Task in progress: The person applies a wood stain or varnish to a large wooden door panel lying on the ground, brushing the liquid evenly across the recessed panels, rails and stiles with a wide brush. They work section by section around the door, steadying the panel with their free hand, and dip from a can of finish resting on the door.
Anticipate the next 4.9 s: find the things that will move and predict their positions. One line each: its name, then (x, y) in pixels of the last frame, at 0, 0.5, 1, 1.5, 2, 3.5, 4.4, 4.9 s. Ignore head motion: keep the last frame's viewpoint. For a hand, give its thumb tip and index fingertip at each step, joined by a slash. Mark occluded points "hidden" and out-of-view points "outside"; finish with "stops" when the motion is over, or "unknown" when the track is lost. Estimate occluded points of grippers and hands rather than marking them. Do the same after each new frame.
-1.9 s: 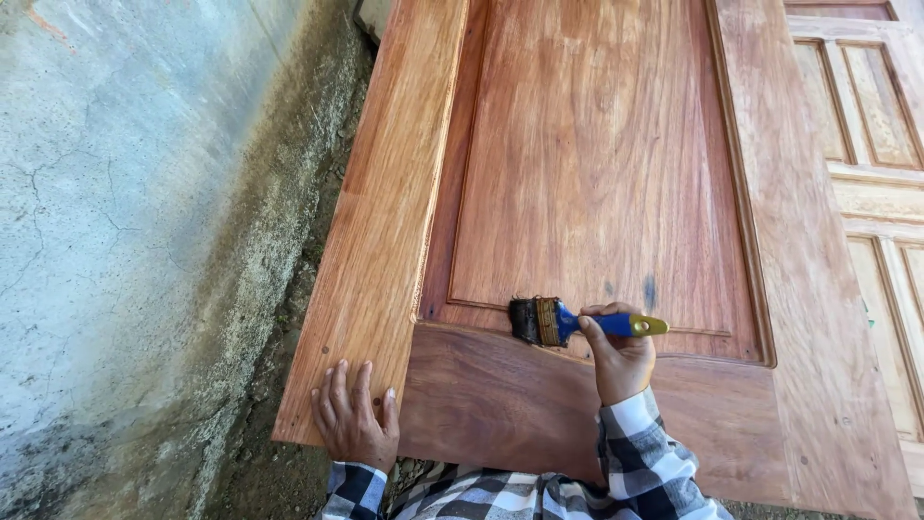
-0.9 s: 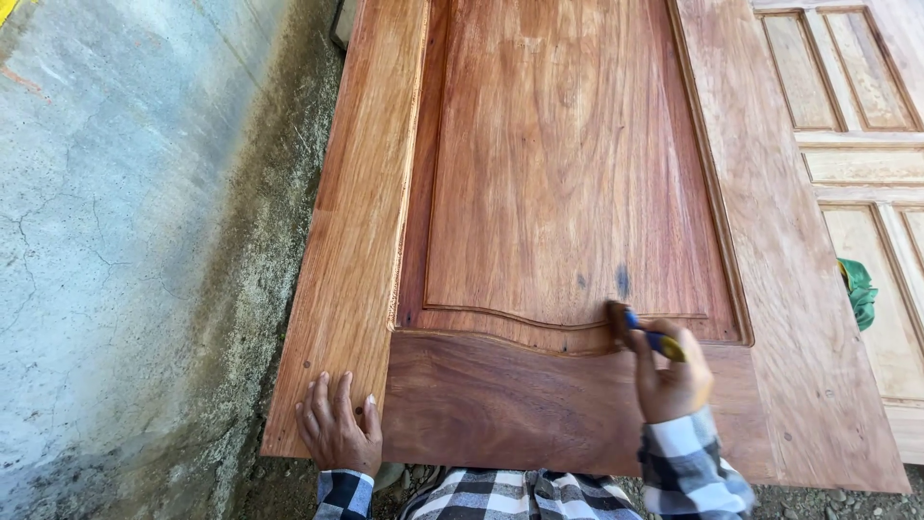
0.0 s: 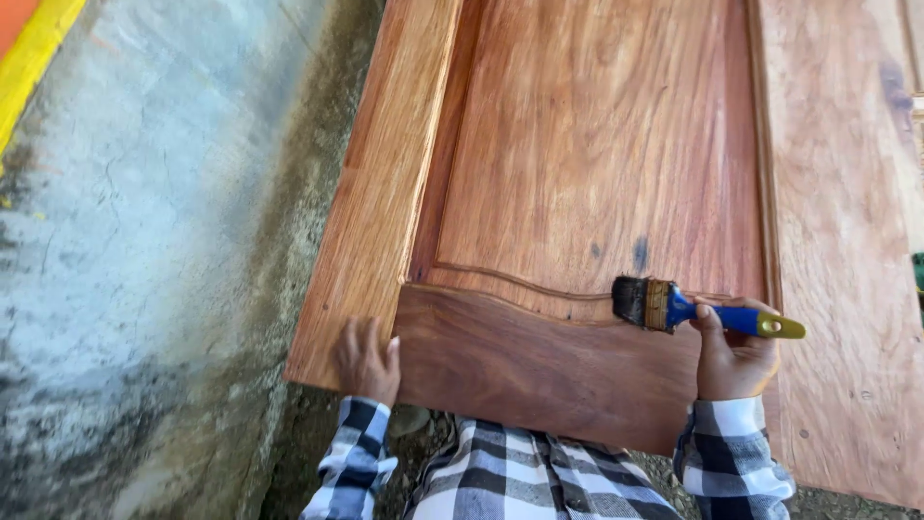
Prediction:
paintbrush with blue and yellow handle: (696, 311) (723, 299) (605, 286) (624, 290) (772, 277) (584, 305) (469, 246) (465, 284)
left hand: (393, 341)/(372, 317) (351, 364)/(319, 347) (444, 378)/(412, 340) (356, 347)/(313, 328) (399, 348)/(361, 319) (395, 372)/(361, 346) (346, 482)/(340, 486) (414, 473)/(416, 496)
right hand: (704, 311)/(727, 305) (729, 299)/(745, 302) (609, 281)/(626, 273) (645, 284)/(662, 281) (768, 280)/(790, 281) (595, 296)/(599, 280) (473, 238)/(478, 226) (466, 280)/(467, 265)

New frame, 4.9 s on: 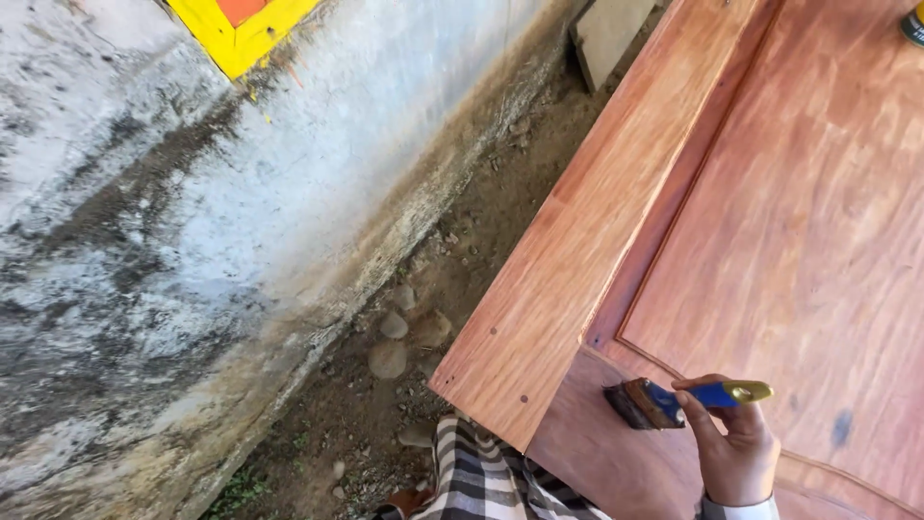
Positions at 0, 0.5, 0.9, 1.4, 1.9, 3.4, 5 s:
paintbrush with blue and yellow handle: (680, 400) (688, 365) (666, 344) (646, 357) (645, 287) (671, 16) (774, 12)
left hand: (443, 484)/(429, 502) (418, 413)/(412, 418) (375, 379)/(368, 378) (392, 274)/(395, 267) (492, 190)/(506, 184) (684, 4)/(674, 7) (790, 13)/(781, 11)
right hand: (683, 397)/(693, 382) (685, 360)/(690, 352) (673, 331)/(678, 333) (654, 348)/(657, 351) (641, 274)/(646, 281) (662, 35)/(678, 30) (570, 123)/(566, 121)

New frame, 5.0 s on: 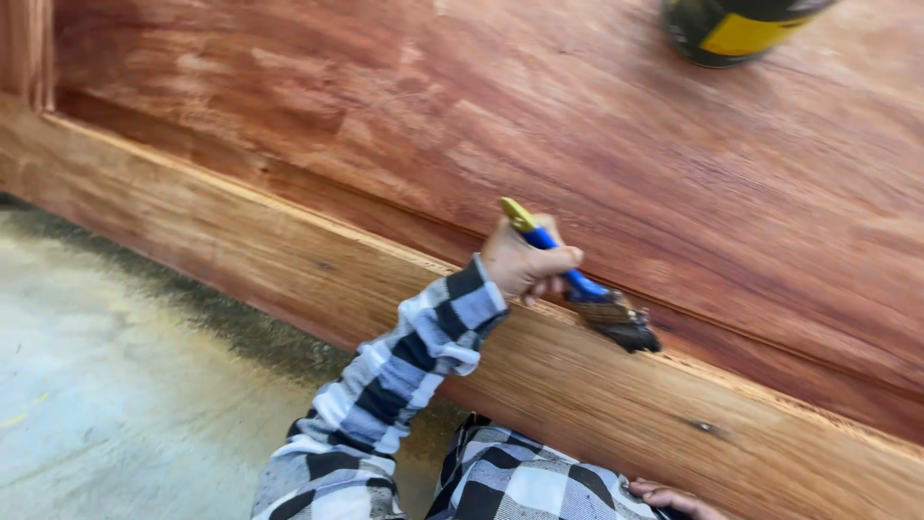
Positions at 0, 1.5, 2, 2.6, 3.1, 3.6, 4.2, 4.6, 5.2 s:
paintbrush with blue and yellow handle: (576, 280) (417, 199) (278, 142) (712, 302) (811, 304) (688, 294) (716, 291) (757, 307) (826, 345)
left hand: (579, 250)/(555, 257) (421, 177)/(409, 174) (282, 120)/(269, 119) (743, 293)/(721, 278) (846, 289)/(820, 285) (707, 273)/(680, 280) (741, 285)/(710, 283) (783, 310)/(758, 298) (848, 348)/(829, 333)

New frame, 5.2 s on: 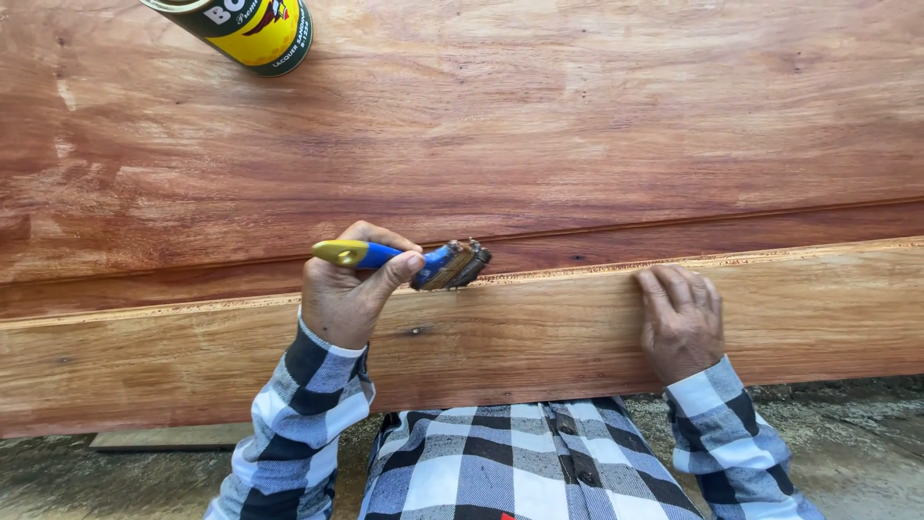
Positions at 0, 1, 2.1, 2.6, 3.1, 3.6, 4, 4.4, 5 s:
paintbrush with blue and yellow handle: (407, 263) (559, 242) (407, 268) (42, 339) (161, 327) outside (60, 346) (34, 345) (190, 391)
left hand: (417, 258)/(410, 252) (567, 235)/(558, 229) (405, 243)/(399, 248) (30, 315)/(23, 329) (163, 319)/(152, 316) outside (71, 337)/(62, 346) (27, 328)/(20, 336) (190, 381)/(192, 382)
right hand: (648, 295)/(642, 271) (689, 284)/(703, 259) (627, 310)/(641, 292) (490, 293)/(496, 276) (441, 300)/(444, 284) (300, 329)/(293, 307) (289, 328)/(278, 306) (311, 331)/(298, 308) (335, 314)/(324, 291)

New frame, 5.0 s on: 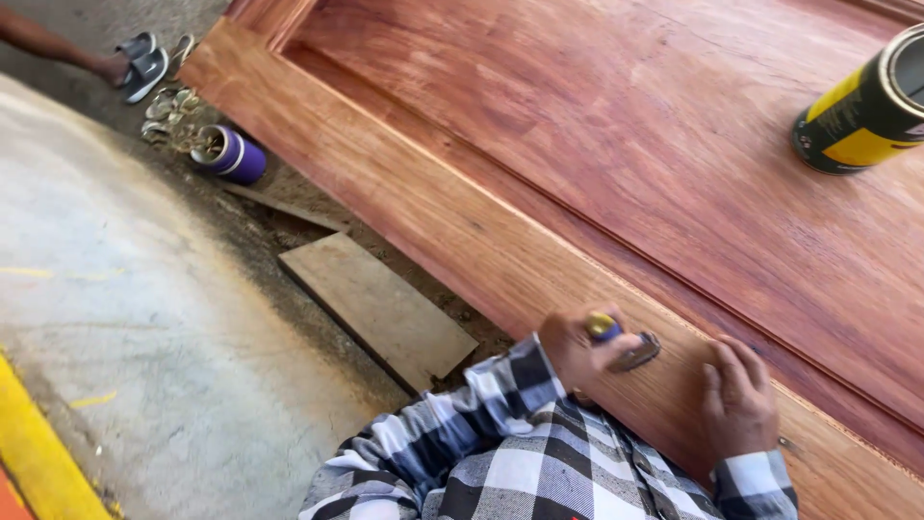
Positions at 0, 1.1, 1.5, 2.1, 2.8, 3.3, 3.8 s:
paintbrush with blue and yellow handle: (619, 341) (444, 305) (329, 227) (247, 165) (529, 243) (391, 155) (545, 246)
left hand: (637, 338)/(624, 335) (444, 291)/(438, 292) (320, 209)/(316, 211) (247, 150)/(238, 155) (541, 232)/(532, 231) (399, 140)/(395, 142) (556, 242)/(549, 237)
right hand: (703, 366)/(711, 342) (713, 379)/(734, 360) (720, 378)/(742, 369) (727, 374)/(756, 366) (716, 362)/(748, 349) (846, 497)/(878, 516) (855, 506)/outside

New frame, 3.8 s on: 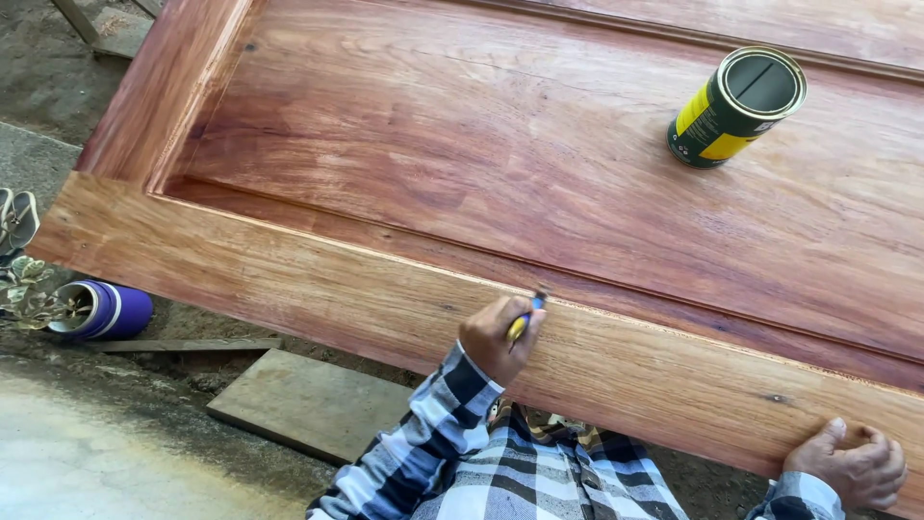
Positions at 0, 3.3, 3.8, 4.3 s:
paintbrush with blue and yellow handle: (527, 315) (330, 299) (289, 283) (501, 261)
left hand: (536, 309)/(527, 306) (322, 285)/(324, 289) (297, 270)/(293, 273) (511, 273)/(503, 271)

